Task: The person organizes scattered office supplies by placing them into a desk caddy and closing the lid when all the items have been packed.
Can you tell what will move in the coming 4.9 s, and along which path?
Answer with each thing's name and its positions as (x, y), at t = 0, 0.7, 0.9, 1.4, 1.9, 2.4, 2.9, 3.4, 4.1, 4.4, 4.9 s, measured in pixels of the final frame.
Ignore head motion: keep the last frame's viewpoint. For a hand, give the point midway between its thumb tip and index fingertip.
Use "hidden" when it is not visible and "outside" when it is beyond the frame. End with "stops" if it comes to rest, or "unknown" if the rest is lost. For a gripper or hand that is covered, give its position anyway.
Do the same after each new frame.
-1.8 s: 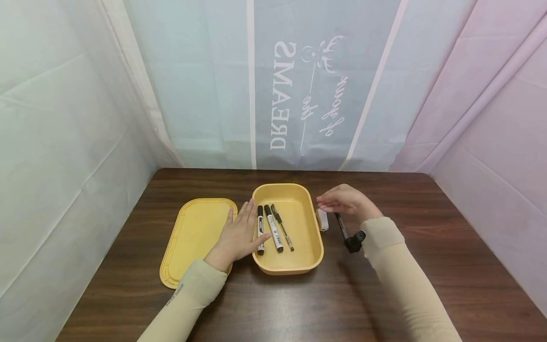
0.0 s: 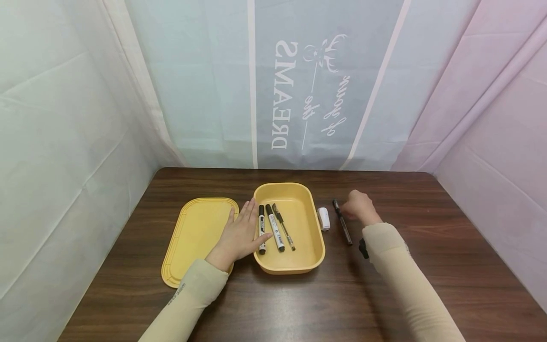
clear gel pen with black cap: (343, 222) (343, 222) (343, 222) (343, 222) (343, 222) (343, 222) (343, 223) (343, 222) (341, 221) (338, 216) (336, 211)
right hand: (355, 212) (349, 218) (349, 218) (348, 216) (349, 215) (349, 214) (348, 218) (350, 218) (346, 216) (343, 213) (342, 206)

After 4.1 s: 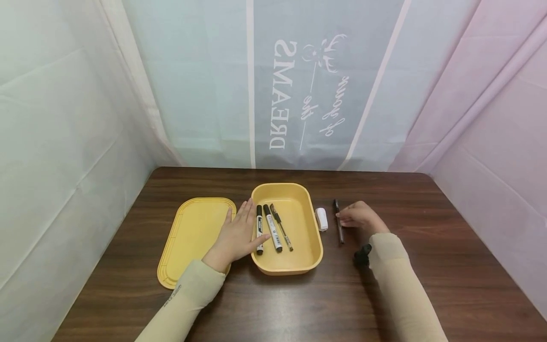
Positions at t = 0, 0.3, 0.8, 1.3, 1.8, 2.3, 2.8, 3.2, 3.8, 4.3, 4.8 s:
clear gel pen with black cap: (338, 221) (336, 216) (334, 212) (329, 208) (326, 207) (316, 205) (312, 205) (312, 207) (310, 210) (309, 209) (299, 215)
right hand: (343, 217) (340, 214) (339, 207) (334, 204) (330, 202) (320, 200) (315, 200) (315, 202) (312, 203) (312, 205) (301, 210)

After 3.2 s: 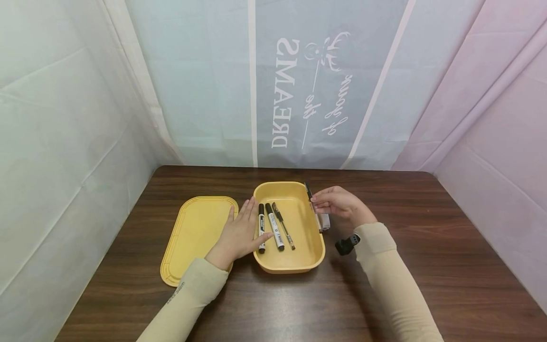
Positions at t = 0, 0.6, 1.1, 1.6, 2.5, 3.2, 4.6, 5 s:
clear gel pen with black cap: (314, 207) (312, 209) (311, 209) (301, 214) (297, 215) (294, 223) stops
right hand: (316, 202) (314, 203) (314, 204) (303, 210) (302, 212) (299, 215) (295, 218) (299, 212)

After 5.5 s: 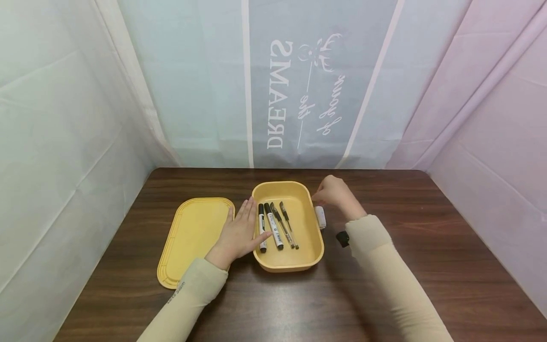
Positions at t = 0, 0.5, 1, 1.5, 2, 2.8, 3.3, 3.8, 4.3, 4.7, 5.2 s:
small white stapler: (320, 217) (320, 217) (320, 217) (321, 217) (323, 216) (323, 213) (324, 210) (325, 208) (323, 205) stops
right hand: (322, 203) (337, 205) (328, 213) (328, 214) (331, 217) (330, 216) (331, 212) (332, 209) (330, 206) (329, 205) (325, 205)

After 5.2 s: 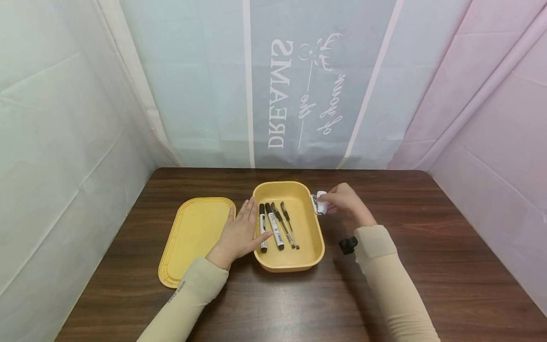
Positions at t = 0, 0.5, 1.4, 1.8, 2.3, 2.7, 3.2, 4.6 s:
small white stapler: (320, 202) (318, 204) (310, 201) (306, 199) (302, 202) (298, 208) stops
right hand: (326, 203) (325, 204) (316, 201) (311, 200) (307, 202) (303, 207) (300, 207) (296, 206)

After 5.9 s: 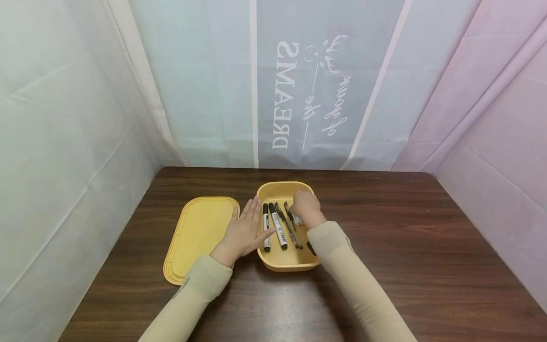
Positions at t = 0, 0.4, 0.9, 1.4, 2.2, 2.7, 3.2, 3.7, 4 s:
right hand: (298, 211) (296, 208) (294, 202) (270, 201) (230, 238) (236, 227) (237, 226) (239, 225) (235, 220)

